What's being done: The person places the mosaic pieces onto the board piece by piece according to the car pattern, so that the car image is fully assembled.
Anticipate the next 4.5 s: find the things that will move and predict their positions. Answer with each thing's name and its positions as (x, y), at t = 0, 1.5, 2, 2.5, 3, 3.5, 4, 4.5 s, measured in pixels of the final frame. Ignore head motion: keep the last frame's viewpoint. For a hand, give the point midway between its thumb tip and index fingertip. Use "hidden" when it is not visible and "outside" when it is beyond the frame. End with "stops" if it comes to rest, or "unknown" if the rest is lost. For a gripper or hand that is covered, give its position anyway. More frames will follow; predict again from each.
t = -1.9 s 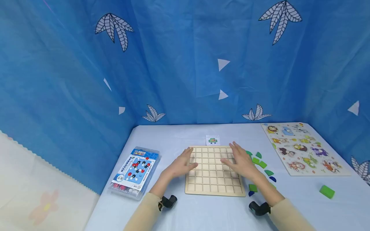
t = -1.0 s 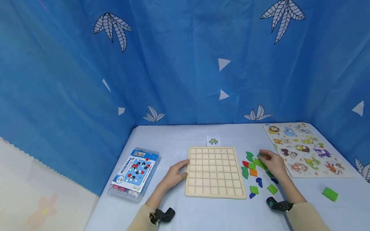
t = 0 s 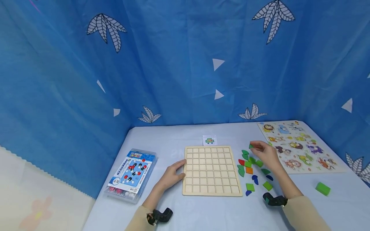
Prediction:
dark green quarter-circle tile: (251, 146) (215, 160) stops
right hand: (251, 146) (213, 161) (213, 161) (227, 150) (262, 152) (263, 160) stops

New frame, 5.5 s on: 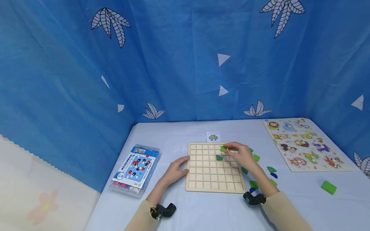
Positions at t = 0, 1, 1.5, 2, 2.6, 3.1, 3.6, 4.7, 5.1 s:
light green square tile: (223, 149) (212, 153) (212, 157) stops
right hand: (224, 150) (212, 155) (212, 157) (212, 158) (212, 159) (224, 148) (249, 145) (247, 149) (245, 150)

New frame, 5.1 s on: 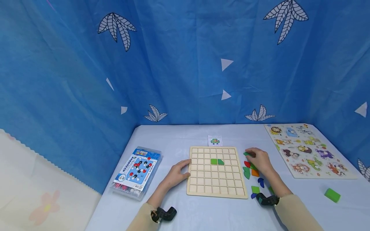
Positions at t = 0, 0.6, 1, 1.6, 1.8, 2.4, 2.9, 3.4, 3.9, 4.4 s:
dark green quarter-circle tile: (247, 154) (247, 154) (240, 151) (217, 152) (211, 155) (207, 161) stops
right hand: (247, 154) (248, 155) (242, 151) (217, 153) (212, 156) (207, 161) (207, 162) (213, 156) (245, 153) (252, 159)

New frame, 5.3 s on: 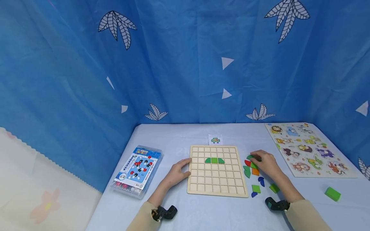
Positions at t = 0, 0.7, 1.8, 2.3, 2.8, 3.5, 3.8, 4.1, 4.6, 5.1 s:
dark green quarter-circle tile: (250, 157) (245, 153) (205, 158) (201, 165) stops
right hand: (252, 158) (247, 154) (207, 159) (201, 166) (201, 168) (206, 158) (224, 152) (246, 151) (262, 161) (262, 163)

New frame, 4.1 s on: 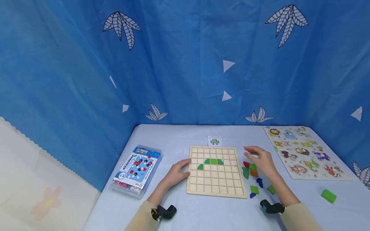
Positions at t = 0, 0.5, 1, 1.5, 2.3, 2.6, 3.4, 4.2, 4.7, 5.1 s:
light green square tile: (257, 163) (257, 163) (257, 163) (242, 154) (211, 161) (209, 165) stops
right hand: (245, 152) (261, 162) (261, 164) (245, 156) (212, 163) (209, 165) (207, 168) (240, 162) (256, 172) (256, 175)

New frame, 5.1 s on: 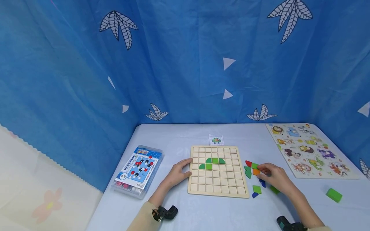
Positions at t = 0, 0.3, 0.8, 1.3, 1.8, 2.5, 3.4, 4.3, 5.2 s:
orange square tile: (256, 172) (256, 172) (247, 161) (222, 161) (215, 165) stops
right hand: (259, 174) (259, 173) (249, 163) (224, 163) (216, 167) (216, 168) (247, 160) (250, 166) (252, 164)

